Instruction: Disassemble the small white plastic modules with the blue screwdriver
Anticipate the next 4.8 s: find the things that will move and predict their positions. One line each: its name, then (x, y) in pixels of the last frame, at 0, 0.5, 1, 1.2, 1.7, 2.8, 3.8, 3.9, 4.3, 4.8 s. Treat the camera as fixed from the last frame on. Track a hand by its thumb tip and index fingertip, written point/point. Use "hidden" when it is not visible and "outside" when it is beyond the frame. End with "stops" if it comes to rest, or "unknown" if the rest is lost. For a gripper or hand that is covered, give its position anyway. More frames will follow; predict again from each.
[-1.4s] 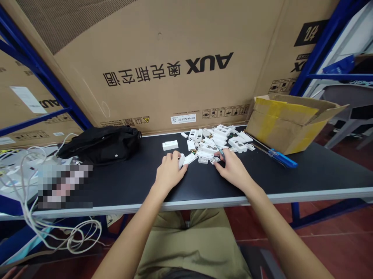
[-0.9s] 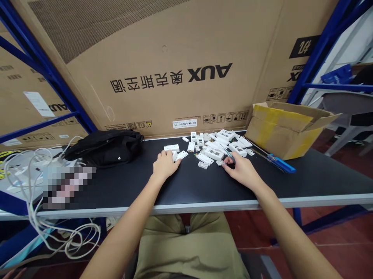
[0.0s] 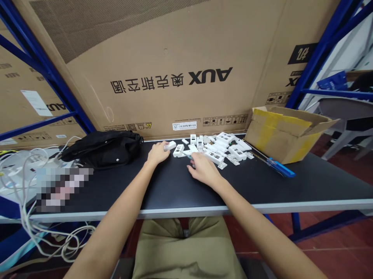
small clear-blue screwdriver: (190, 158) (200, 154) (215, 164) (210, 169) (209, 175) (203, 185) (201, 185) (201, 187) (195, 178) (196, 176)
white rectangular plastic module: (170, 146) (175, 169) (179, 179) (172, 181) (176, 181) (181, 185) (182, 184) (182, 186) (181, 182) (176, 178)
left hand: (169, 150)/(168, 144) (177, 175)/(177, 167) (182, 187)/(179, 179) (181, 185)/(177, 173) (181, 186)/(168, 185) (190, 194)/(187, 184) (190, 190)/(184, 182) (190, 191)/(184, 183) (188, 188)/(183, 181) (185, 182)/(179, 177)
right hand: (191, 164)/(193, 163) (196, 154)/(197, 161) (216, 160)/(214, 163) (210, 165)/(210, 167) (210, 170)/(209, 173) (199, 186)/(199, 187) (194, 182)/(196, 187) (194, 184)/(197, 189) (193, 180)/(194, 185) (189, 175)/(191, 179)

